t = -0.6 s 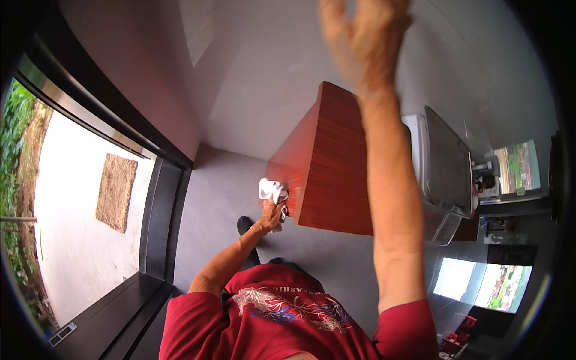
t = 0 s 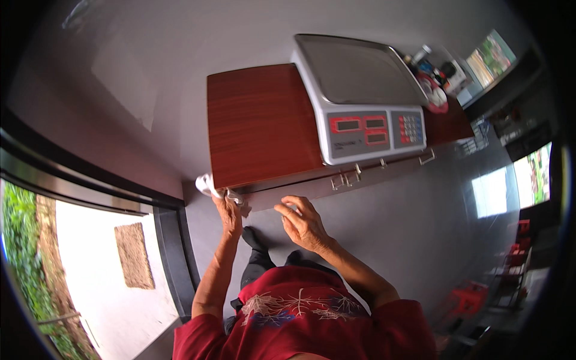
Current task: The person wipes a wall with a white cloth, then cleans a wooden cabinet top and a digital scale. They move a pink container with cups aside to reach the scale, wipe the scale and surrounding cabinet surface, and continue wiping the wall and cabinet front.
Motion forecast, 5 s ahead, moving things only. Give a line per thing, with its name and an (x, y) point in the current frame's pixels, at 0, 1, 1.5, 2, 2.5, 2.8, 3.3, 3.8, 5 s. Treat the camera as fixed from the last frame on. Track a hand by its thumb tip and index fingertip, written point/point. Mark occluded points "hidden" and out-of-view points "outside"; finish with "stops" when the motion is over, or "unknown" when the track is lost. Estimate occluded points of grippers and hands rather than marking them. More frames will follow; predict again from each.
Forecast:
white cleaning cloth: (217, 191) (276, 178) (322, 174) (236, 177) (347, 156) (383, 146) (379, 157) (383, 154) (400, 165)
left hand: (226, 195)/(220, 184) (285, 176)/(300, 143) (283, 169)/(303, 143) (285, 172)/(293, 140) (289, 174)/(298, 141) (276, 170)/(291, 142) (259, 167)/(265, 141) (320, 208)/(327, 191) (431, 145)/(442, 133)
right hand: (282, 220)/(276, 205) (241, 182)/(278, 174) (325, 168)/(341, 175) (245, 169)/(249, 174) (348, 158)/(371, 155) (388, 145)/(403, 144) (377, 155)/(392, 155) (380, 152)/(398, 151) (409, 162)/(407, 160)

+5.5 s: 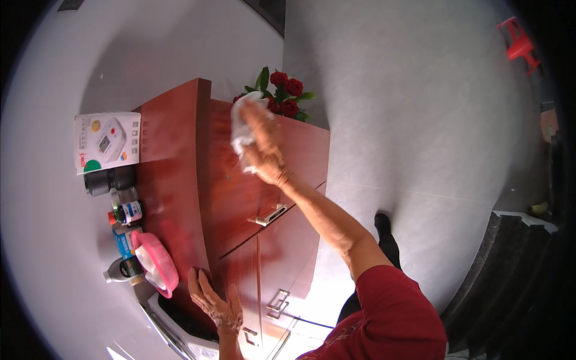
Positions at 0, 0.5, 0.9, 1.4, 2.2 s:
white cleaning cloth: (244, 129) (303, 198) (279, 223) (282, 272) (239, 254)
left hand: (232, 285)/(199, 271) (230, 288)/(193, 276) (231, 281)/(196, 267) (231, 274)/(198, 260) (225, 277)/(203, 252)
right hand: (249, 142)/(245, 109) (303, 192)/(307, 183) (275, 230)/(285, 207) (276, 276)/(285, 258) (238, 277)/(236, 261)

